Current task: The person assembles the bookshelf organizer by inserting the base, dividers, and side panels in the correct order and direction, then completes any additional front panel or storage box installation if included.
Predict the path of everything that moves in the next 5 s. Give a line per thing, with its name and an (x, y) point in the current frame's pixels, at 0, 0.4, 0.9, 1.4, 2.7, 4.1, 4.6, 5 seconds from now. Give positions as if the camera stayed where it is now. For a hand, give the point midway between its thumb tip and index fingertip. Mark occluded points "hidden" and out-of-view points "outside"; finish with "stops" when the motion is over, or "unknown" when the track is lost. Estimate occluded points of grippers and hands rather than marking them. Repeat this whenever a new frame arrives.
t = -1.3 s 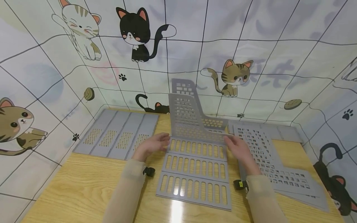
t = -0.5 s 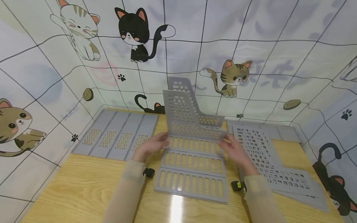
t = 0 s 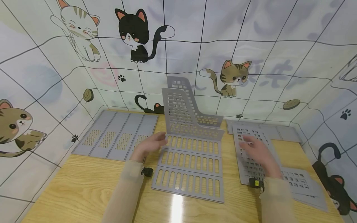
gray L-shaped lattice divider: (265, 164) (265, 164) (265, 164) (267, 163) (251, 145) (241, 143) stops
right hand: (244, 140) (268, 152) (272, 165) (278, 163) (261, 145) (250, 144) (268, 151) (275, 152)

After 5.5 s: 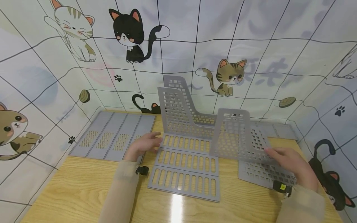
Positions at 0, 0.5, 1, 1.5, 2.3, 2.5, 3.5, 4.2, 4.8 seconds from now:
gray L-shaped lattice divider: (237, 142) (232, 143) (217, 138) (210, 137) (194, 136) (194, 135) (187, 135) (182, 134) (178, 132)
left hand: (164, 136) (165, 137) (166, 138) (166, 137) (166, 138) (166, 138) (164, 145) stops
right hand: (269, 149) (263, 151) (249, 151) (241, 150) (235, 151) (234, 151) (232, 151) (225, 150) (220, 148)

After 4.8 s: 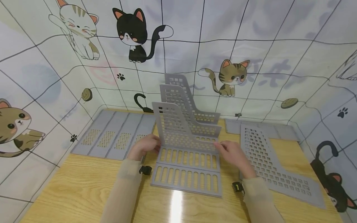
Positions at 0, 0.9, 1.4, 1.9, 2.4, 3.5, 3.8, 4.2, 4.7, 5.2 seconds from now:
gray L-shaped lattice divider: (266, 164) (266, 164) (266, 164) (264, 165) (261, 161) (242, 147) (239, 149) (219, 148) (210, 144) (210, 146)
left hand: (164, 143) (162, 133) (162, 138) (163, 143) stops
right hand: (222, 148) (232, 143) (268, 159) (270, 164) (267, 161) (251, 152) (247, 158) (228, 156) (235, 158) (247, 164)

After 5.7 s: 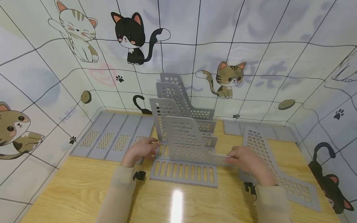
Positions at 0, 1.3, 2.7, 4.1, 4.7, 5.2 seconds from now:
gray L-shaped lattice divider: (190, 146) (173, 144) (174, 146) stops
gray L-shaped lattice divider: (268, 166) (268, 166) (263, 167) (244, 164) (248, 171) (218, 173)
left hand: (161, 143) (161, 143) (151, 119) stops
right hand: (232, 163) (214, 157) (270, 171) (252, 167) (255, 177) (227, 180)

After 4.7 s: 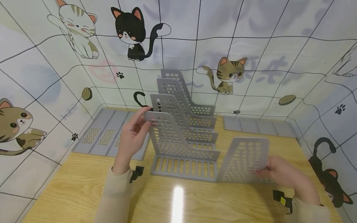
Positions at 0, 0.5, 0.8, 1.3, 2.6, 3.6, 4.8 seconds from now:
gray L-shaped lattice divider: (248, 166) (220, 166) (215, 164) (216, 167) (177, 160) (170, 158) (169, 157)
left hand: (153, 116) (152, 116) (152, 116) (149, 116) (144, 114) stops
right hand: (256, 173) (228, 175) (228, 175) (258, 185) (220, 178) (214, 178) (216, 171)

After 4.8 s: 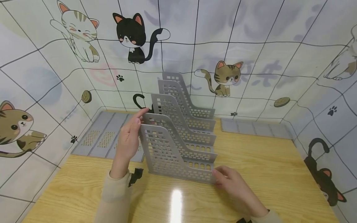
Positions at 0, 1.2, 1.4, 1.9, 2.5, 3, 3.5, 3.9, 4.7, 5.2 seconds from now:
gray slotted organizer base with dividers: (185, 147) (185, 147) (185, 147) (184, 147) (192, 144) (216, 139) (227, 141) stops
gray L-shaped lattice divider: (178, 124) (178, 124) (178, 124) (178, 124) (175, 121) (190, 125) (199, 130) stops
gray L-shaped lattice divider: (177, 140) (177, 140) (176, 140) (174, 141) (171, 139) (187, 145) (196, 150) stops
gray L-shaped lattice divider: (169, 157) (169, 158) (169, 158) (167, 159) (165, 157) (182, 165) (192, 171) (195, 174) stops
left hand: (145, 114) (145, 114) (145, 114) (138, 115) (128, 113) (141, 122) (149, 135) (134, 137) (132, 135) (136, 134)
right hand: (215, 171) (215, 170) (217, 168) (216, 159) (219, 146) (242, 138) (252, 138) (254, 134) (255, 134) (253, 132)

